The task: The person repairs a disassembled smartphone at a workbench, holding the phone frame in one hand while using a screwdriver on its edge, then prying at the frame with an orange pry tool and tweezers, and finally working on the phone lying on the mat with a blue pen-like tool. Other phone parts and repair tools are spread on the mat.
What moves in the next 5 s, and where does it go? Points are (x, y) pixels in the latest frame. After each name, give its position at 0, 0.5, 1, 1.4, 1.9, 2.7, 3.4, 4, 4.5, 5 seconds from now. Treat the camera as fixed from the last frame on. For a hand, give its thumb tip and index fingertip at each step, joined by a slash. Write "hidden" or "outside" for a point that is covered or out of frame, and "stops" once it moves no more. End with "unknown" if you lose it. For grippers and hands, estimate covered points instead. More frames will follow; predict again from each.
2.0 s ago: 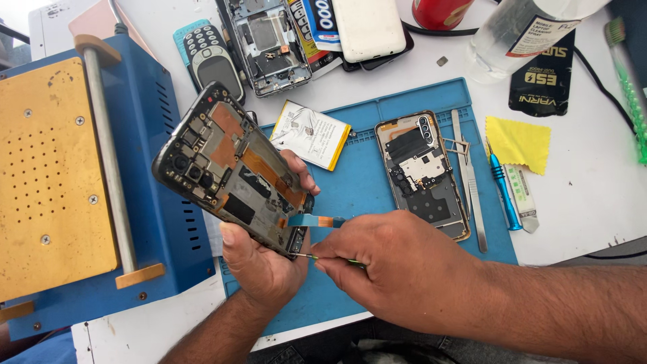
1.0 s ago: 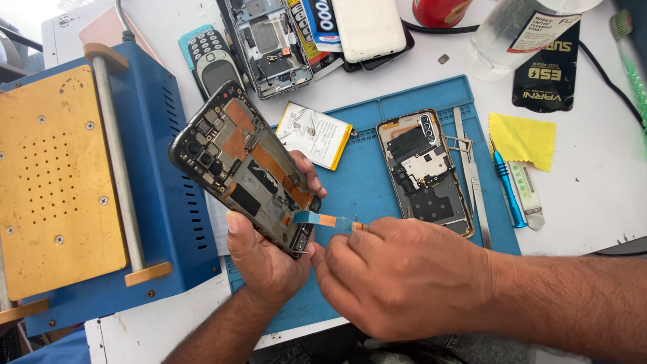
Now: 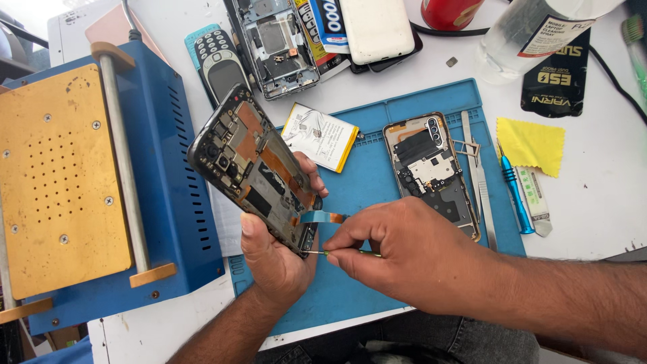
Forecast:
open smartphone frame with orange flex cables: (259, 172) (265, 172) (278, 172) (276, 174) (267, 175) (267, 173) (263, 171) stops
green precision screwdriver: (364, 253) (357, 249) (323, 256) (354, 260) (336, 259) (343, 257) (328, 257) (326, 259) (319, 257) (347, 263)
left hand: (246, 220)/(292, 159) (247, 209)/(303, 165) (256, 214)/(315, 167) (258, 218)/(315, 170) (252, 222)/(304, 166) (243, 207)/(306, 165) (243, 213)/(302, 162) stops
right hand: (338, 261)/(338, 258) (349, 278)/(341, 250) (371, 286)/(337, 259) (359, 276)/(356, 256) (336, 264)/(328, 262) (353, 278)/(332, 252) (338, 279)/(341, 259) (336, 284)/(345, 265) (344, 274)/(350, 263) (356, 279)/(324, 259)

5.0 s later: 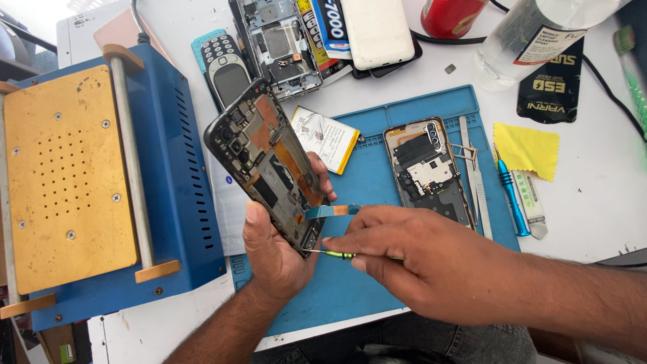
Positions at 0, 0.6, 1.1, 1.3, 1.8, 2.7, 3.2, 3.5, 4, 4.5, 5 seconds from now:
green precision screwdriver: (350, 257) (357, 251) (357, 257) (357, 257) (365, 251) (368, 255) (307, 255) (318, 254) (332, 252) (317, 250) (335, 252)
left hand: (248, 207)/(306, 163) (251, 210)/(305, 162) (246, 214)/(304, 165) (241, 216)/(297, 164) (249, 213)/(300, 164) (249, 210)/(305, 168) (241, 207)/(302, 168) (235, 198)/(297, 161) (246, 203)/(303, 163) (244, 206)/(299, 165) (239, 203)/(297, 162)
right hand: (359, 272)/(327, 253) (337, 260)/(343, 257) (340, 274)/(337, 254) (328, 281)/(319, 240) (334, 262)/(331, 257) (336, 264)/(328, 241) (341, 274)/(328, 258) (344, 295)/(333, 276) (335, 255)/(335, 255) (325, 259)/(334, 254) (335, 275)/(332, 248)

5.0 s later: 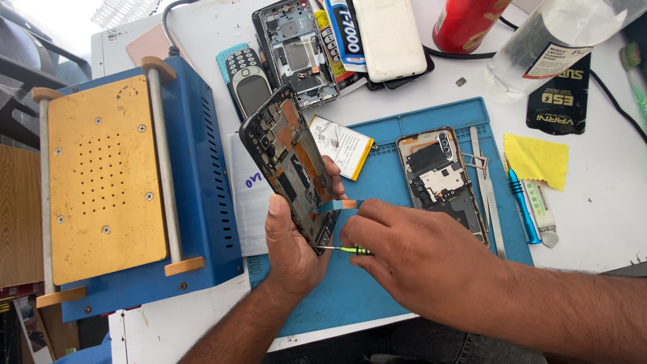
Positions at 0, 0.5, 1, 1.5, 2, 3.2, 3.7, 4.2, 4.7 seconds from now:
green precision screwdriver: (358, 251) (350, 249) (349, 250) (345, 245) (319, 247) (412, 224) (480, 219) (413, 197) (485, 96)
left hand: (273, 200)/(323, 165) (271, 197)/(325, 168) (272, 198)/(324, 166) (256, 183)/(321, 160) (250, 184)/(312, 158) (248, 173)/(320, 150) (247, 173)/(321, 148) (246, 175)/(321, 149) (260, 169)/(333, 149)
right hand: (358, 273)/(356, 247) (356, 265)/(348, 240) (360, 278)/(347, 238) (343, 268)/(334, 236) (313, 254)/(314, 238) (431, 258)/(400, 243) (465, 243)/(438, 228) (400, 207)/(399, 189) (437, 136)/(504, 44)

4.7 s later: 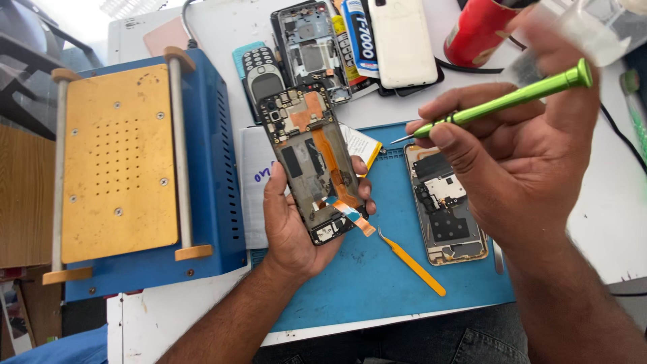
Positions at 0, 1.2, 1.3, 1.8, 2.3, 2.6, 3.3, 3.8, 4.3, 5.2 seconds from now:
open smartphone frame with orange flex cables: (314, 164) (312, 140) (310, 138) (306, 138) (304, 142) (302, 142) (297, 143) (299, 147) (296, 153) (292, 154)
green precision screwdriver: (493, 106) (387, 212) (385, 212) (367, 216) (367, 215) (365, 213) (364, 211) (353, 213) (349, 218) (338, 221)
left hand: (274, 162)/(344, 149) (274, 141)/(346, 124) (270, 138)/(342, 124) (266, 141)/(334, 119) (265, 144)/(334, 129) (265, 145)/(333, 128) (260, 150)/(328, 129) (259, 149)/(325, 127) (258, 156)/(319, 135) (254, 159)/(314, 137)
right hand: (447, 140)/(514, 61) (358, 225)/(404, 168) (355, 225)/(394, 177) (341, 228)/(369, 178) (341, 234)/(377, 178) (339, 229)/(380, 174) (337, 238)/(381, 173) (326, 229)/(361, 181) (326, 231)/(350, 193) (326, 232)/(341, 193)

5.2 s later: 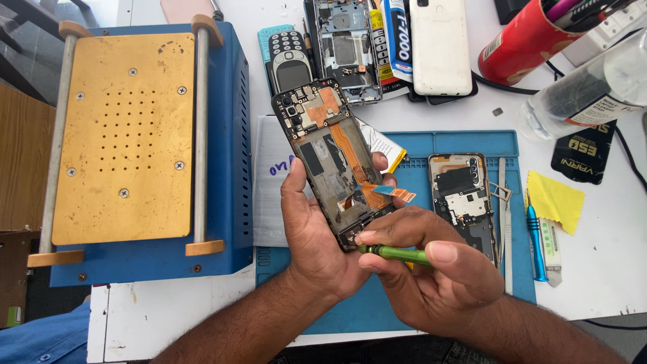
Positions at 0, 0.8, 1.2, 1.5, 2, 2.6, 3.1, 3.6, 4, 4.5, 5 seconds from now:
open smartphone frame with orange flex cables: (333, 164) (340, 160) (339, 156) (350, 160) (353, 164) (357, 166) (363, 166) (364, 165) (365, 165) (364, 162) (372, 166)
green precision screwdriver: (399, 254) (404, 243) (402, 236) (402, 242) (415, 243) (419, 255) (424, 261) (405, 256) (412, 247) (477, 196) (445, 173)
left hand: (290, 163)/(360, 148) (299, 159)/(368, 141) (302, 153)/(369, 139) (309, 158)/(375, 145) (314, 163)/(380, 151) (317, 161)/(385, 148) (325, 161)/(390, 151) (325, 158)/(393, 149) (327, 156)/(395, 145) (322, 159)/(398, 151) (329, 160)/(405, 159)
right hand: (373, 259)/(423, 229) (380, 254)/(424, 220) (391, 266)/(421, 217) (404, 253)/(428, 229) (391, 268)/(431, 223) (414, 271)/(437, 231) (422, 285)/(428, 241) (403, 296)/(421, 250) (389, 275)/(436, 223) (416, 233)/(424, 193) (395, 233)/(408, 163)

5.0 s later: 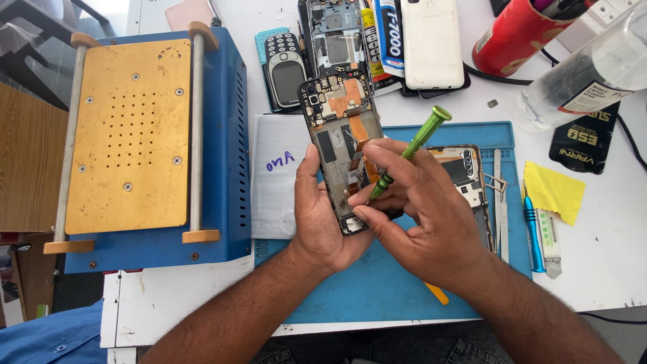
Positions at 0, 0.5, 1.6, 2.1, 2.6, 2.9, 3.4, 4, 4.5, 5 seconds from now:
open smartphone frame with orange flex cables: (347, 152) (347, 149) (340, 145) (338, 146) (341, 145) (345, 146) (345, 146) (340, 145) (321, 139) (327, 133)
green precision screwdriver: (408, 154) (448, 152) (378, 212) (362, 202) (381, 183) (407, 175) (409, 173) (410, 166) (423, 137) (412, 145)
left hand: (306, 147)/(378, 145) (304, 148)/(380, 144) (299, 146)/(374, 140) (299, 147)/(371, 140) (300, 143)/(373, 147) (303, 146)/(380, 139) (303, 147)/(378, 137) (299, 143)/(368, 136) (280, 138)/(344, 122) (276, 128)/(353, 112)
right hand: (366, 213)/(371, 145) (382, 207)/(401, 143) (363, 246)/(367, 228) (363, 247)/(369, 229) (366, 235)/(366, 217) (384, 225)/(387, 206) (383, 222)/(388, 204) (383, 214)/(396, 202) (401, 177)/(413, 170) (402, 181)/(412, 173)

